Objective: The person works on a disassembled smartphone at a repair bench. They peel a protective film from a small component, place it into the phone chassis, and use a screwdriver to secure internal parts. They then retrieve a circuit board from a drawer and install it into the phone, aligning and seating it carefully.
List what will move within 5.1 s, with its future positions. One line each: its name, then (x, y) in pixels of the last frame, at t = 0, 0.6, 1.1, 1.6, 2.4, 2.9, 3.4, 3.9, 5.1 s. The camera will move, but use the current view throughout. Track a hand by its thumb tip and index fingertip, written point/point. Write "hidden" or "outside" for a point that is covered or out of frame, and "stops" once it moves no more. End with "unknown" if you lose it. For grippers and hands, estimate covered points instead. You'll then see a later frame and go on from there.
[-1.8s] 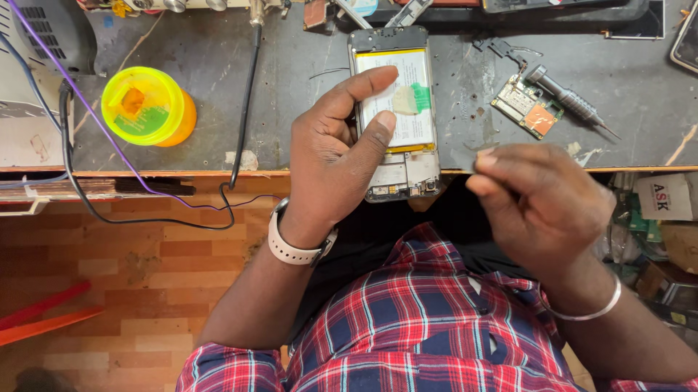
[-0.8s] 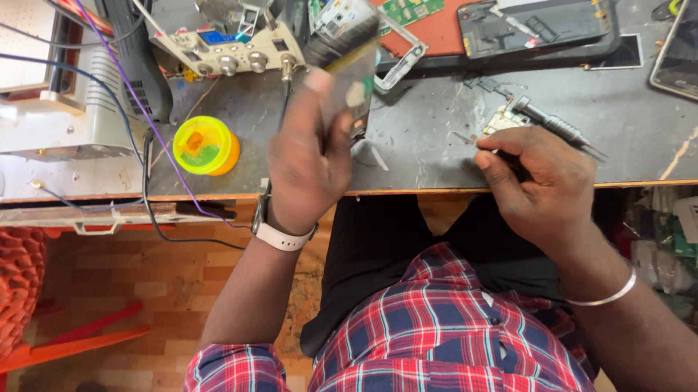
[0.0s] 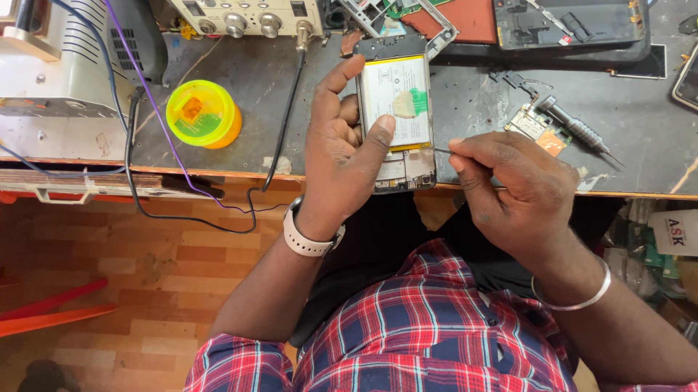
open phone chassis with white battery: (397, 113) (401, 126) (403, 126) (403, 123) (382, 109) (370, 120) (386, 122) (378, 111) (368, 126)
thin metal scalpel blade: (446, 151) (449, 172) (448, 169) (447, 165) (477, 150) (642, 113) (638, 114) stops
translucent white plastic pouch: hidden hidden hidden hidden outside outside outside hidden (497, 104)
left hand: (387, 123)/(356, 62) (394, 133)/(360, 76) (398, 134)/(364, 78) (397, 133)/(365, 78) (374, 116)/(344, 63) (360, 122)/(337, 72) (383, 120)/(356, 64) (382, 109)/(339, 61) (503, 138)/(493, 121)
right hand: (457, 156)/(459, 146) (464, 174)/(464, 164) (468, 171)/(462, 164) (460, 164)/(462, 153) (500, 153)/(503, 145) (676, 121)/(673, 106) (637, 80)/(665, 54) outside (527, 167)/(525, 124)

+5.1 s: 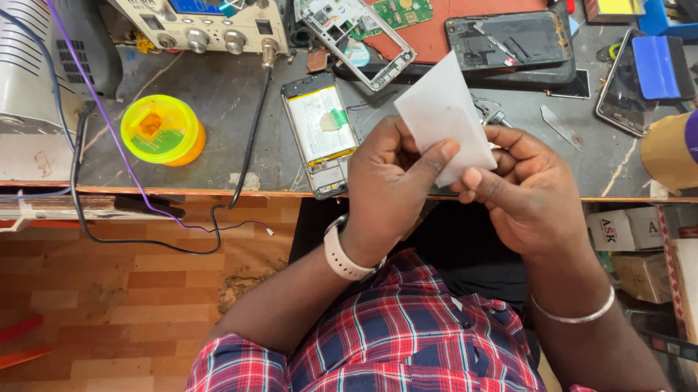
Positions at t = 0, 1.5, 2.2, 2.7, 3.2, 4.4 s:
translucent white plastic pouch: (445, 114) (470, 72) (395, 127) stops
tiny flex component with protective film: hidden hidden (471, 164) (467, 173) (456, 185) (462, 195)
left hand: (449, 146)/(440, 131) (448, 75)/(446, 74) (465, 173)/(459, 148) (454, 183)/(447, 162) (446, 183)/(445, 177) (425, 207)/(422, 189)
right hand: (473, 174)/(471, 134) (466, 148)/(462, 120) (481, 163)/(494, 167) (469, 175)/(477, 180) (462, 191)/(470, 189) (459, 203)/(466, 202)

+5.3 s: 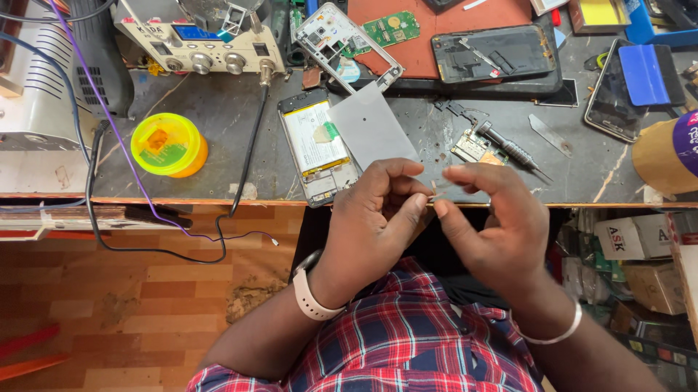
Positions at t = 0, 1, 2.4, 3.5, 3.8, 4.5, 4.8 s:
tiny flex component with protective film: (433, 196) (439, 188) (444, 191) (450, 188) (448, 186) (442, 187) (439, 188)
left hand: (420, 199)/(416, 169) (433, 192)/(432, 188) (439, 198)/(437, 190) (443, 196)/(442, 189) (441, 193)/(439, 186) (434, 196)/(434, 188) (430, 193)/(430, 188)
right hand: (442, 205)/(455, 178) (445, 190)/(450, 178) (455, 195)/(453, 184) (460, 193)/(460, 185) (458, 191)/(458, 182) (452, 191)/(453, 184) (477, 161)/(476, 152)

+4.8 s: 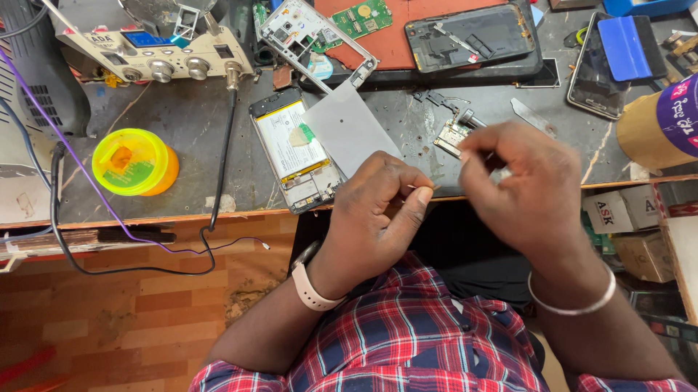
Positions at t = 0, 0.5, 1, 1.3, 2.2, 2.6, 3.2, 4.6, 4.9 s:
tiny flex component with protective film: (434, 187) (433, 167) (437, 166) (437, 173) (427, 174) (437, 175) (446, 182) (420, 174) (423, 181)
left hand: (424, 193)/(425, 188) (418, 174)/(428, 161) (420, 170)/(429, 156) (416, 180)/(426, 174) (420, 176)/(412, 168) (434, 187)/(433, 169) (441, 198)/(444, 178) (408, 167)/(411, 163) (425, 187)/(420, 168)
right hand: (471, 154)/(469, 145) (473, 131)/(479, 110) (452, 173)/(451, 164) (459, 175)/(455, 168) (444, 178)/(449, 167) (446, 178)/(448, 168) (454, 187)/(455, 177) (429, 191)/(428, 172) (436, 188)/(439, 178)

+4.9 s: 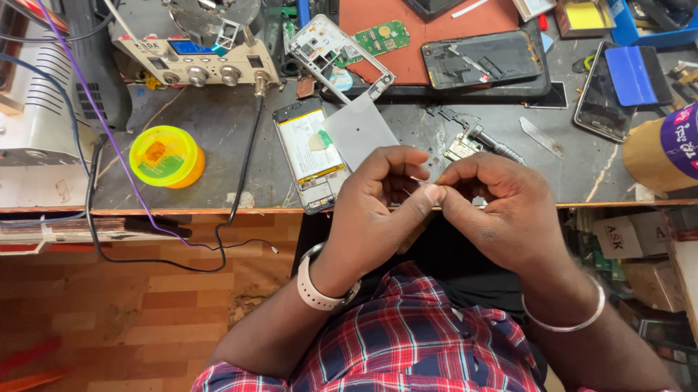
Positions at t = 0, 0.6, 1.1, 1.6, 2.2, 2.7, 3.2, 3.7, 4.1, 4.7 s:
tiny flex component with protective film: (428, 185) (436, 179) (438, 183) (447, 188) (443, 180) (448, 183) (444, 179) (450, 179) stops
left hand: (429, 190)/(425, 173) (431, 186)/(427, 174) (437, 190)/(431, 178) (446, 192)/(441, 183) (441, 185)/(436, 175) (446, 189)/(441, 177) (441, 184)/(437, 174) (447, 187)/(443, 172) stops
right hand: (440, 193)/(443, 185) (445, 191)/(442, 180) (449, 191)/(444, 181) (457, 195)/(453, 182) (455, 188)/(449, 179) stops

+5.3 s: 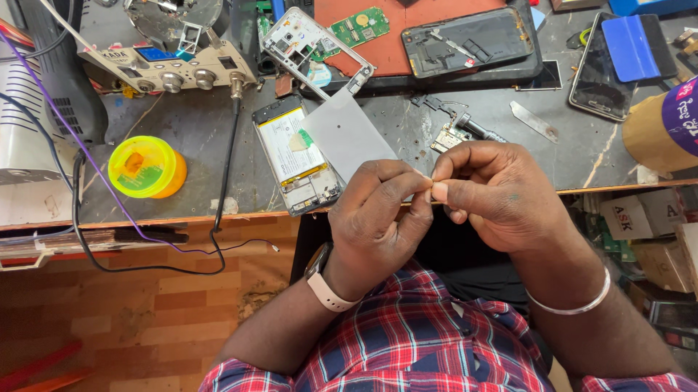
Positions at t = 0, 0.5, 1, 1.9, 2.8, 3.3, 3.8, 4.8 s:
tiny flex component with protective film: (432, 186) (437, 194) (436, 166) (438, 170) (441, 168) (442, 167) (442, 168) (448, 176)
left hand: (428, 190)/(424, 180) (433, 200)/(431, 189) (431, 180)/(429, 162) (426, 180)/(432, 164) (432, 181)/(436, 161) (435, 183)/(437, 159) (435, 184)/(437, 162) (442, 191)/(445, 167)
right hand: (441, 190)/(438, 179) (447, 199)/(444, 186) (443, 172)/(445, 165) (441, 173)/(456, 171) (448, 172)/(455, 162) (446, 170)/(456, 162) (447, 173)/(456, 163) (455, 177)/(464, 167)

